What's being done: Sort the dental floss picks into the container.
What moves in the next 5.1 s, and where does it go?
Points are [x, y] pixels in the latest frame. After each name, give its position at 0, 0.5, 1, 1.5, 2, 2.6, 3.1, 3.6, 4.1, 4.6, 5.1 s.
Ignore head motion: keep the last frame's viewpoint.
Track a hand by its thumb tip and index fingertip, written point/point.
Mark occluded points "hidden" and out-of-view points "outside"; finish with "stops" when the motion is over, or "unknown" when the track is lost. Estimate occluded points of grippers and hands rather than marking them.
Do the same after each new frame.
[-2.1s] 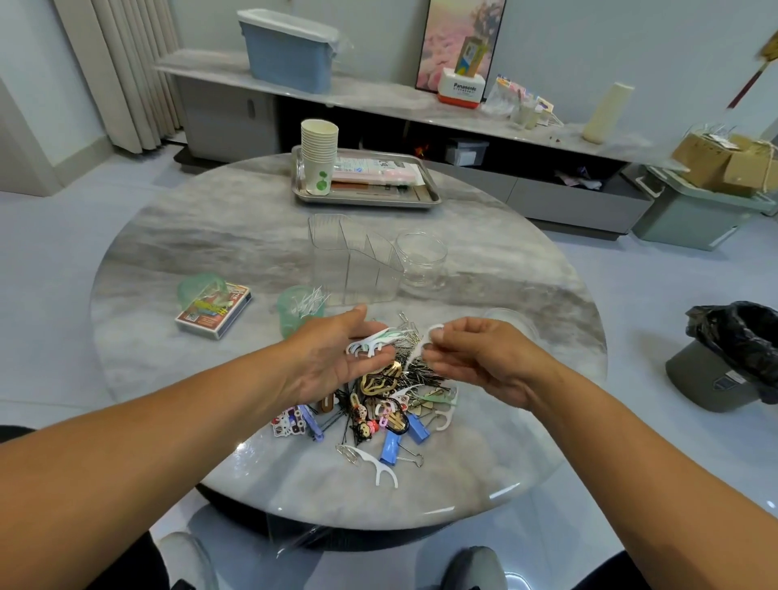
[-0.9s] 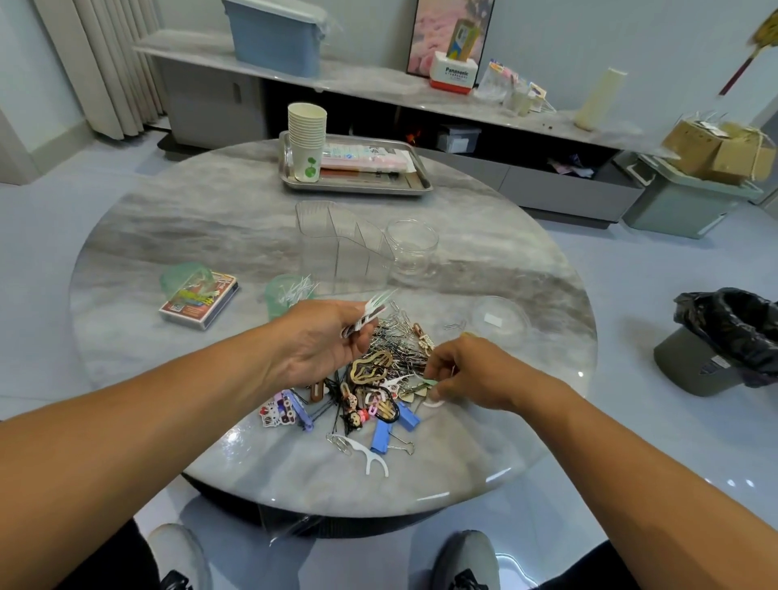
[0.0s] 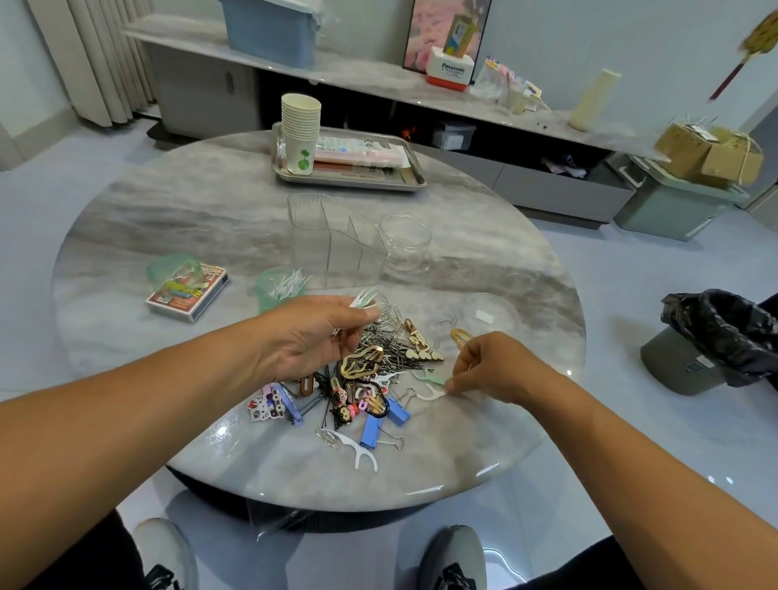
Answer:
bunch of white floss picks: [361, 303] [345, 298] [349, 317] [357, 325] [354, 334] [335, 283] [340, 300] [355, 332] [363, 294] [374, 268] [375, 276]
green floss pick: [429, 378] [426, 392] [426, 393] [385, 368] [341, 341] [313, 298] [323, 313] [298, 401] stops
white floss pick: [385, 378] [385, 378] [385, 378] [385, 378] [384, 377] [382, 374] [393, 316] [365, 329] hidden hidden hidden
left hand: [379, 318]/[378, 313] [367, 305]/[363, 312] [352, 279]/[369, 314] [354, 282]/[372, 325] [362, 294]/[380, 324] [326, 265]/[340, 283] [335, 268]/[348, 294] [368, 300]/[374, 324] [363, 290]/[377, 295] [371, 283]/[375, 261] [375, 293]/[387, 276]
right hand: [446, 391]/[461, 380] [440, 394]/[443, 391] [450, 390]/[452, 394] [433, 348]/[438, 342] [372, 331]/[367, 320] [404, 365]/[399, 369] [414, 312]/[413, 313] [379, 330]/[383, 336] [361, 276]/[367, 294] [356, 263]/[365, 291] [362, 261]/[367, 277]

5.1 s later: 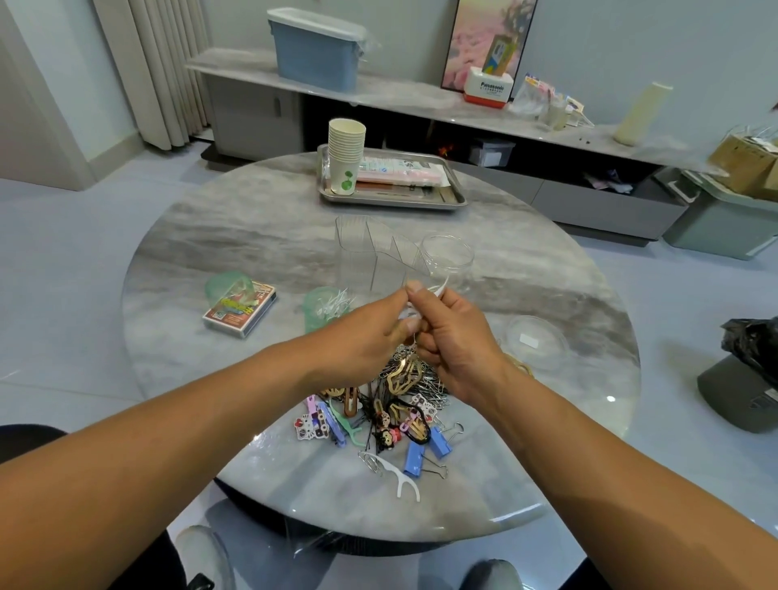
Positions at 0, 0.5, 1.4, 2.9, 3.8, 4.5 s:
bunch of white floss picks: [422, 300] [444, 291] [429, 288] [347, 286] [320, 302] [320, 302]
green translucent container: [326, 310] [326, 310] [397, 322] [346, 299] [317, 315] [317, 315]
white floss pick: [397, 476] [397, 476] [397, 476] [397, 476] [398, 447] [400, 405]
left hand: [422, 318]/[433, 301] [366, 298]/[327, 214] [409, 350]/[394, 291] [368, 305]/[337, 257] [343, 326]/[315, 254] [336, 328]/[304, 255]
right hand: [409, 285]/[413, 301] [454, 272]/[460, 288] [443, 257]/[447, 292] [384, 437]/[392, 425] [418, 432]/[417, 441] [416, 404]/[407, 397]

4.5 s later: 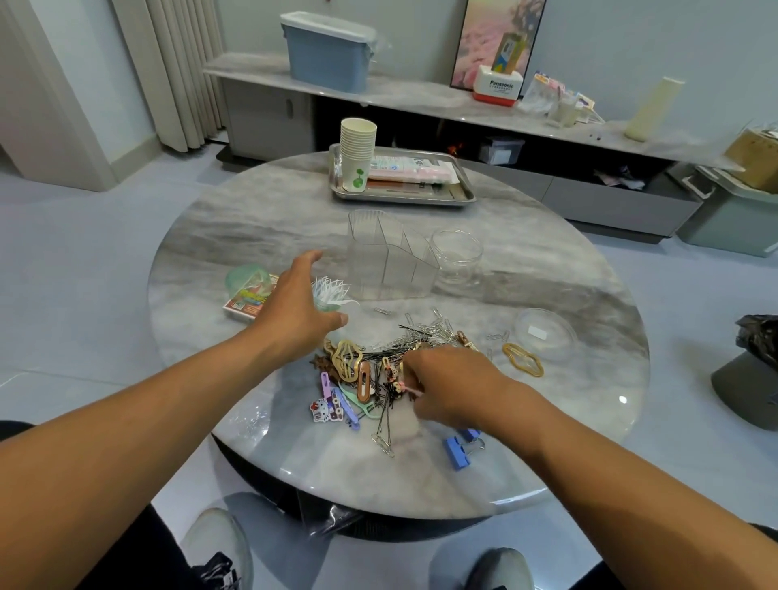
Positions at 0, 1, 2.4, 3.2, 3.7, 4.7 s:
bunch of white floss picks: [331, 292] [331, 292] hidden [310, 289] [308, 290] hidden
green translucent container: [328, 304] [328, 304] [359, 309] [307, 303] [303, 313] [303, 313]
green translucent lid: [248, 283] [248, 283] [248, 283] [248, 283] [274, 276] [340, 258]
pile of hair clips and pins: [387, 366] [387, 366] [387, 366] [387, 366] [429, 346] [389, 367]
left hand: [348, 317]/[317, 248] [343, 320]/[315, 250] [380, 337]/[375, 268] [335, 314]/[306, 275] [296, 235]/[287, 212] [362, 298]/[345, 188]
right hand: [425, 389]/[416, 383] [378, 382]/[386, 378] [373, 290]/[373, 289] [392, 312]/[387, 296] [346, 372]/[330, 351] [333, 282]/[357, 233]

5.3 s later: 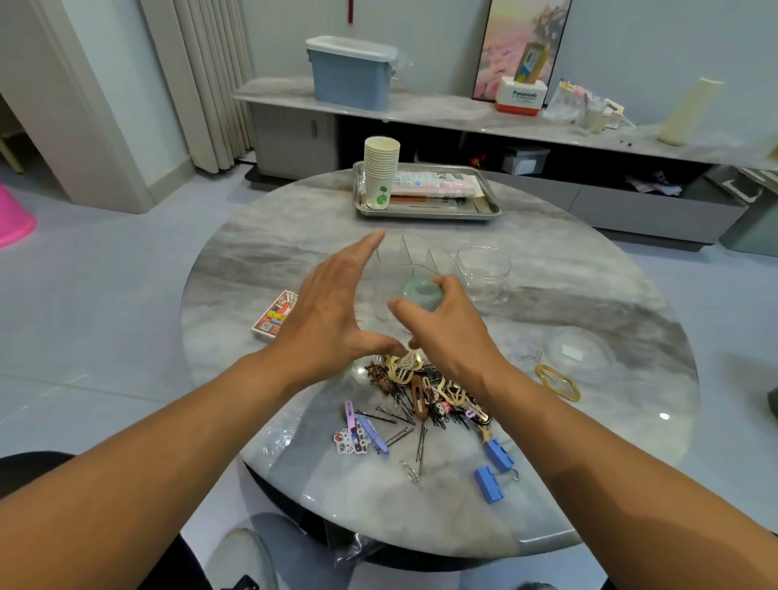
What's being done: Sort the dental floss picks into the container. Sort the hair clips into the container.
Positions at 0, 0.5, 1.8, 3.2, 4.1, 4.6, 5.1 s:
bunch of white floss picks: hidden [345, 307] [394, 320] hidden hidden hidden hidden
green translucent container: [340, 330] [345, 324] [392, 331] [394, 314] [336, 324] [340, 332] [340, 332]
green translucent lid: [421, 294] [423, 316] [404, 312] [411, 291] [333, 306] [323, 308] [323, 308]
pile of hair clips and pins: [423, 392] [423, 392] [423, 392] [423, 392] [423, 392] [446, 390] [463, 392]
left hand: [405, 351]/[379, 229] [365, 342]/[337, 296] [420, 351]/[402, 296] [417, 330]/[411, 273] [358, 331]/[325, 269] [433, 351]/[417, 319] [439, 359]/[437, 330]
right hand: [392, 299]/[420, 281] [427, 290]/[419, 302] [418, 280]/[406, 284] [400, 274]/[410, 272] [497, 365]/[483, 363] [452, 349]/[455, 327] [510, 364]/[526, 346]

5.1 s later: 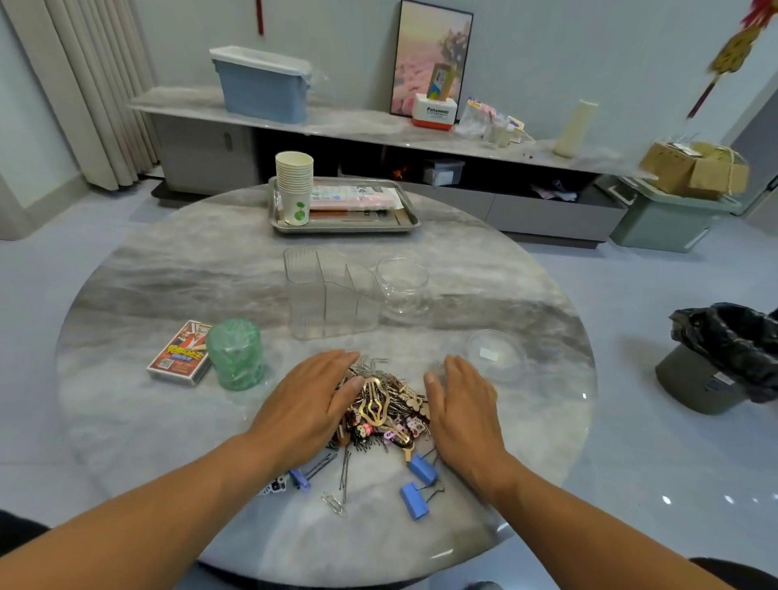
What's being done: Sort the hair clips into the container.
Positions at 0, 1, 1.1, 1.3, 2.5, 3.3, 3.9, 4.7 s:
blue binder clip: [415, 500] [415, 500] [415, 500] [415, 500] [423, 429] [429, 289] [376, 301] [315, 314]
blue binder clip: [422, 468] [422, 468] [422, 468] [422, 468] [434, 420] [427, 267] [377, 287] [319, 310]
clear divided organizer: [331, 297] [331, 297] [331, 297] [331, 297] [334, 291] [364, 321] [347, 318] [341, 295]
left hand: [357, 379]/[358, 348] [383, 388]/[385, 355] [398, 455]/[405, 390] [404, 562]/[431, 459] [372, 339]/[375, 296] [349, 324]/[339, 267] [348, 320]/[315, 241] [380, 370]/[365, 346]
right hand: [431, 374]/[446, 353] [403, 368]/[390, 350] [421, 367]/[409, 348] [432, 374]/[423, 350] [429, 447]/[428, 419] [413, 277]/[423, 272] [340, 294]/[319, 246] [416, 415]/[414, 380]

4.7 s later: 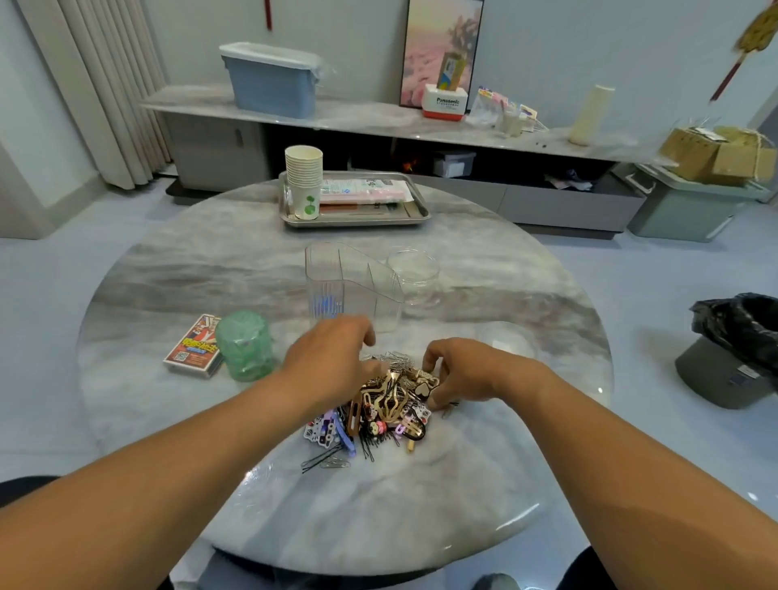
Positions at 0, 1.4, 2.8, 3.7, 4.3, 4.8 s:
bunch of gold hair clips: [374, 380] [395, 345] [338, 333] [355, 337] [344, 329] [341, 333]
gold hair clip with hearts: [424, 386] [402, 332] hidden [360, 332] [337, 334] [337, 335]
gold openwork hair clip: [391, 404] [391, 404] [381, 399] [373, 308] hidden hidden
left hand: [391, 362]/[375, 338] [385, 294]/[409, 332] [361, 343]/[358, 338] [329, 292]/[385, 320] [363, 307]/[361, 306] [359, 318]/[357, 309]
right hand: [427, 407]/[425, 372] [407, 321]/[413, 315] [394, 390]/[408, 382] [380, 329]/[390, 320] [409, 436]/[416, 399] [415, 406]/[415, 393]

